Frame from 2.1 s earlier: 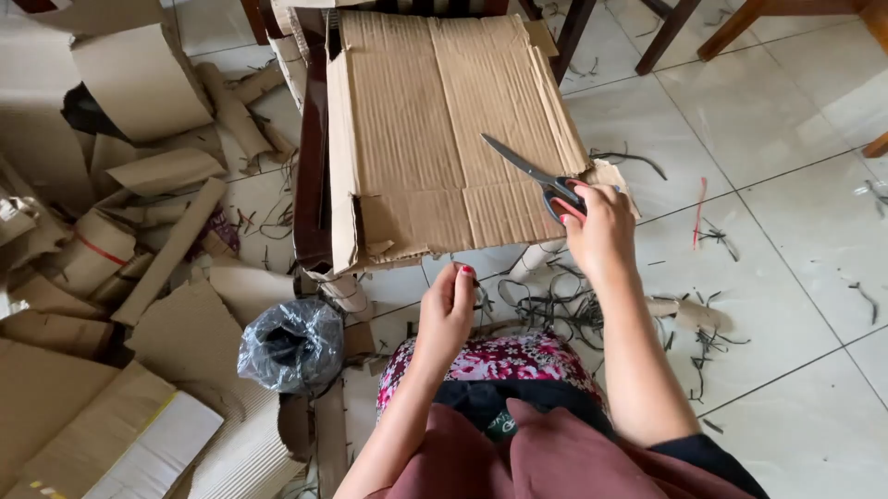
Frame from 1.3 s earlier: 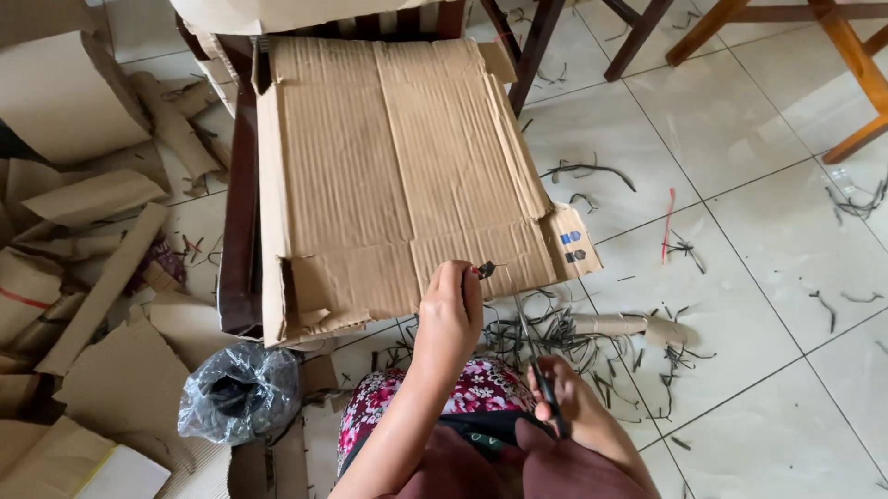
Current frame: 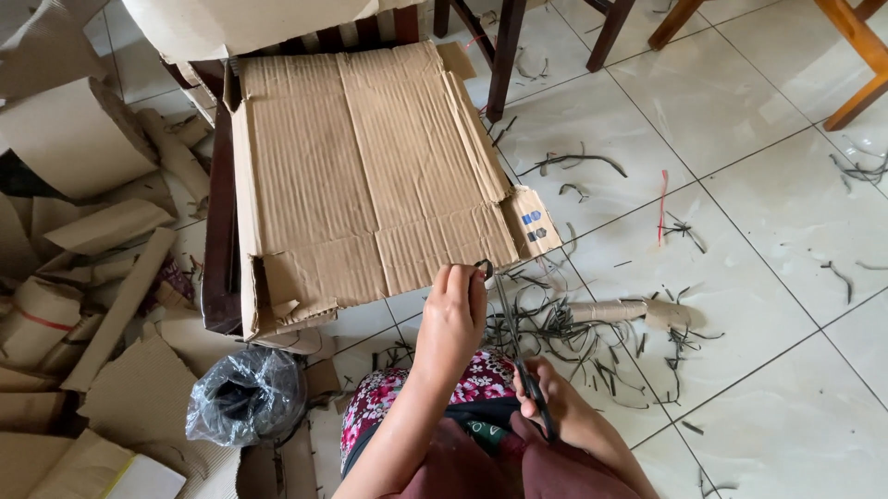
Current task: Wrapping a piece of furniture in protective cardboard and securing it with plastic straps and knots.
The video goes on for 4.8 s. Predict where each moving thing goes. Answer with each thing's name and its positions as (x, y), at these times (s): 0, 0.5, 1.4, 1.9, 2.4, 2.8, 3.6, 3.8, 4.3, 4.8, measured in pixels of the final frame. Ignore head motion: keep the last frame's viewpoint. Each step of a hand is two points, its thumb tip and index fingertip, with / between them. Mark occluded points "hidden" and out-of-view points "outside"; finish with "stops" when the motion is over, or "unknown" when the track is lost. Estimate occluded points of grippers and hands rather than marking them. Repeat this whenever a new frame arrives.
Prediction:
black and red scissors: (522, 363) (521, 342) (519, 345) (534, 342) (479, 190) (465, 186) stops
black plastic strap: (483, 268) (496, 279) (494, 278) (497, 288) (485, 305) (468, 304) (489, 171) (470, 136) (379, 145) (380, 227)
left hand: (478, 279)/(474, 273) (493, 292)/(494, 297) (494, 298)/(492, 292) (491, 297)/(489, 294) (477, 307)/(483, 314) (457, 293)/(466, 307) (433, 165)/(442, 171) (382, 158)/(391, 163) (159, 220)/(171, 224) (302, 258)/(232, 219)
right hand: (517, 414)/(516, 374) (511, 391)/(511, 374) (522, 392)/(515, 377) (539, 379)/(528, 378) (499, 227)/(499, 212) (497, 311)/(490, 289) (535, 171)/(530, 184) (561, 116)/(553, 117) (597, 84)/(585, 71) (503, 168)/(497, 147)

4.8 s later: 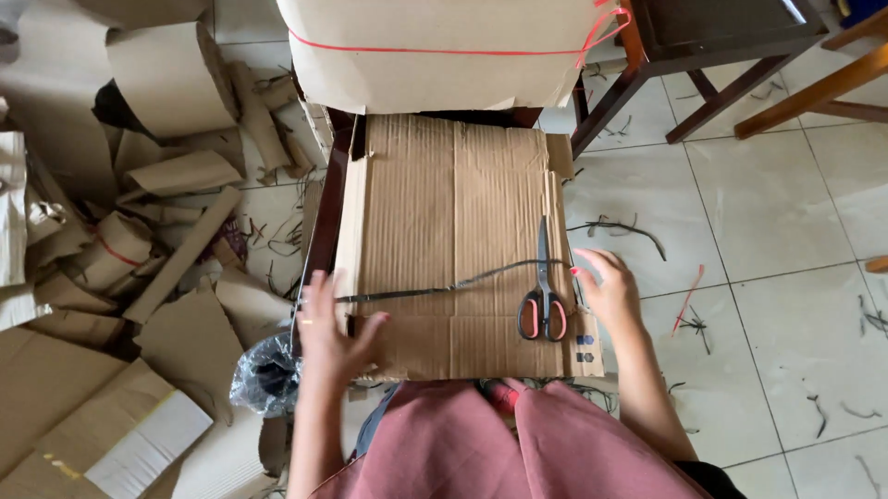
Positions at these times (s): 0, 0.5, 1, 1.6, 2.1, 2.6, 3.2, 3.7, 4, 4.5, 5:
black plastic strap: (451, 287) (450, 292) (444, 302) (435, 299) (445, 288) (448, 314) (445, 305) (425, 320) (439, 315) (397, 305) (397, 305)
plastic-wrapped roll of black strap: (266, 377) (266, 377) (266, 377) (266, 377) (266, 377) (266, 377) (266, 377) (266, 377) (266, 377) (266, 401) (288, 389)
left hand: (387, 317)/(338, 270) (351, 294)/(345, 300) (344, 289)/(320, 284) (340, 277)/(330, 276) (316, 330)/(307, 307) (307, 328)/(305, 318) (311, 330)/(310, 317) (301, 348)/(303, 339) (298, 369)/(295, 355) (297, 422)/(265, 423) (287, 409)/(285, 422)
right hand: (574, 269)/(575, 250) (536, 306)/(541, 275) (530, 305)/(537, 273) (536, 301)/(539, 269) (590, 306)/(596, 272) (603, 323)/(590, 321) (524, 239)/(530, 231) (532, 316)/(531, 321) (583, 305)/(580, 305) (490, 445)/(488, 439) (470, 474)/(464, 465)

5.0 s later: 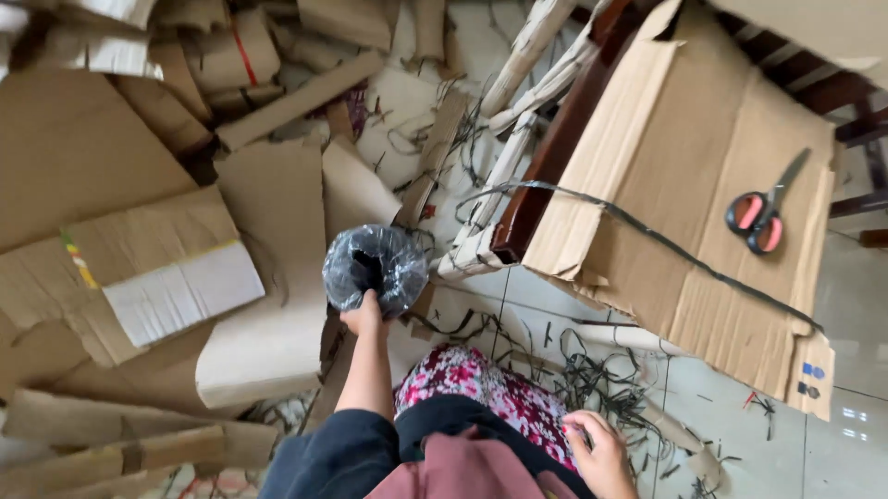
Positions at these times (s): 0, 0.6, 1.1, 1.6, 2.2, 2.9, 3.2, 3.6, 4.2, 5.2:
black plastic strap: (652, 233) (652, 233) (624, 195) (662, 210) (676, 212) (640, 235) (655, 231) (638, 216) (620, 216) (584, 192)
plastic-wrapped roll of black strap: (375, 270) (352, 376) stops
left hand: (368, 290)/(351, 303) (397, 284)/(368, 279) (437, 201)/(437, 185) (451, 198)/(456, 189) (434, 239)/(437, 232) (451, 414)/(446, 383) (467, 380)/(464, 357) (552, 302)/(526, 282) (562, 305)/(565, 307) (548, 305)/(537, 302)
right hand: (571, 433)/(567, 421) (531, 392)/(523, 383) (529, 414)/(524, 403) (515, 426)/(512, 419) (517, 409)/(513, 403) (466, 267)/(460, 273) (523, 295)/(518, 297) (605, 339)/(606, 331) (618, 360)/(640, 343) (576, 309)/(567, 307)

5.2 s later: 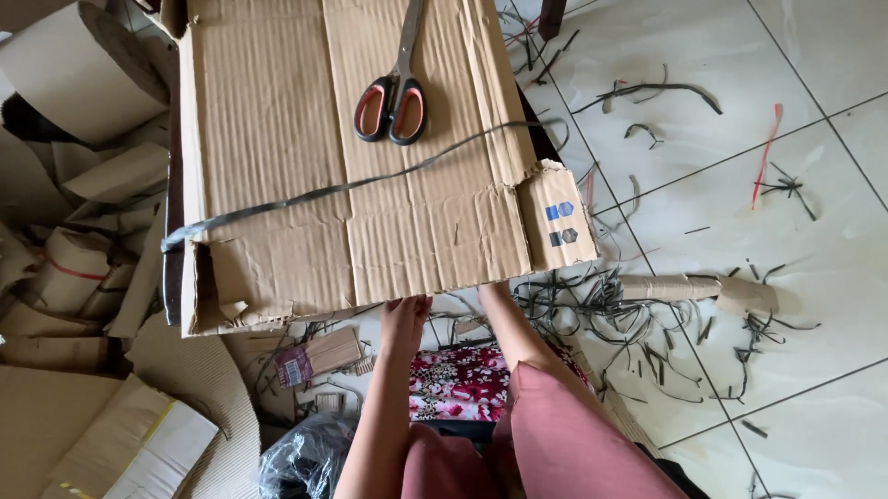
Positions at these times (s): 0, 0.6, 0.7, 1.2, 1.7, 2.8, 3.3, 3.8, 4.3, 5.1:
black plastic strap: (347, 186) (322, 203) (314, 197) (343, 198) (327, 197) (343, 187) (343, 187) (340, 216) (287, 211) (260, 196)
left hand: (417, 294)/(411, 297) (415, 302)/(418, 302) (409, 312)/(406, 318) (312, 318)/(314, 332) (306, 372)/(306, 351) (342, 381)/(339, 360) (410, 433)/(389, 405) (398, 459)/(391, 435) (372, 350)/(364, 317) (383, 339)/(385, 325)
right hand: (453, 275)/(455, 274) (511, 287)/(502, 289) (528, 290)/(519, 288) (603, 242)/(602, 231) (558, 159)/(551, 165) (562, 327)/(555, 339) (379, 321)/(391, 317) (367, 319)/(367, 317) (394, 332)/(380, 310) (438, 331)/(441, 326)

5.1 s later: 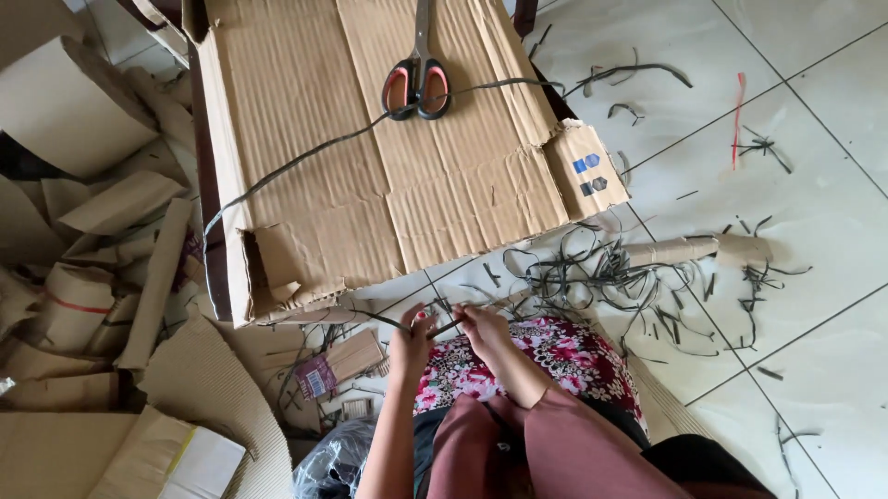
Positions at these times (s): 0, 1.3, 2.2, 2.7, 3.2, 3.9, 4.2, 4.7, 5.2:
black plastic strap: (347, 136) (404, 115) outside outside outside outside outside outside (370, 41)
left hand: (421, 313)/(420, 302) (424, 342)/(422, 326) (555, 117)/(550, 78) (527, 86)/(533, 85) (537, 99)/(538, 105) (554, 70)/(555, 86) (494, 140)/(516, 151) (469, 150)/(489, 149) (422, 159)/(425, 163)
right hand: (469, 308)/(469, 305) (566, 248)/(560, 239) (600, 183)/(588, 168) (607, 129)/(604, 126) (577, 133)/(589, 143) (641, 107)/(595, 82) (569, 133)/(558, 93) (579, 97)/(537, 84) (549, 61)/(535, 87)

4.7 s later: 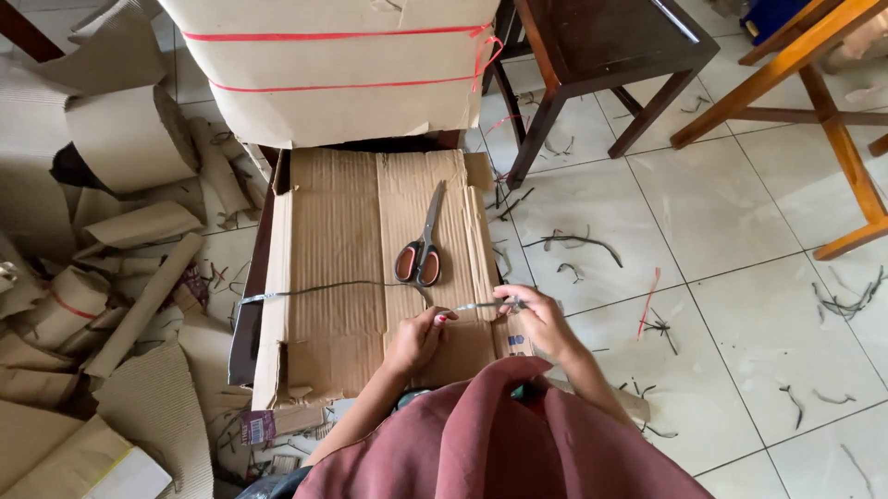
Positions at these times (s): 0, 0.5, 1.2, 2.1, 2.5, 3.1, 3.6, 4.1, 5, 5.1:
black plastic strap: (375, 283) (410, 314) (410, 350) (390, 322) (391, 311) (385, 311) (377, 312) (376, 263) (363, 217) (359, 217)
left hand: (439, 319)/(454, 319) (403, 321)/(404, 321) (353, 340)/(351, 338) (484, 305)/(479, 300) (503, 286)/(503, 277) (501, 283)/(498, 295) (486, 303)/(493, 279) (259, 251)/(270, 245) (418, 194)/(422, 191) (406, 199)/(411, 197)
right hand: (522, 308)/(496, 290) (509, 273)/(495, 287) (495, 280)/(483, 285) (538, 287)/(533, 284) (514, 300)/(500, 300) (498, 281)/(505, 254) (511, 279)/(510, 275) (530, 219)/(533, 216) (446, 192)/(439, 193) (451, 198)/(444, 197)

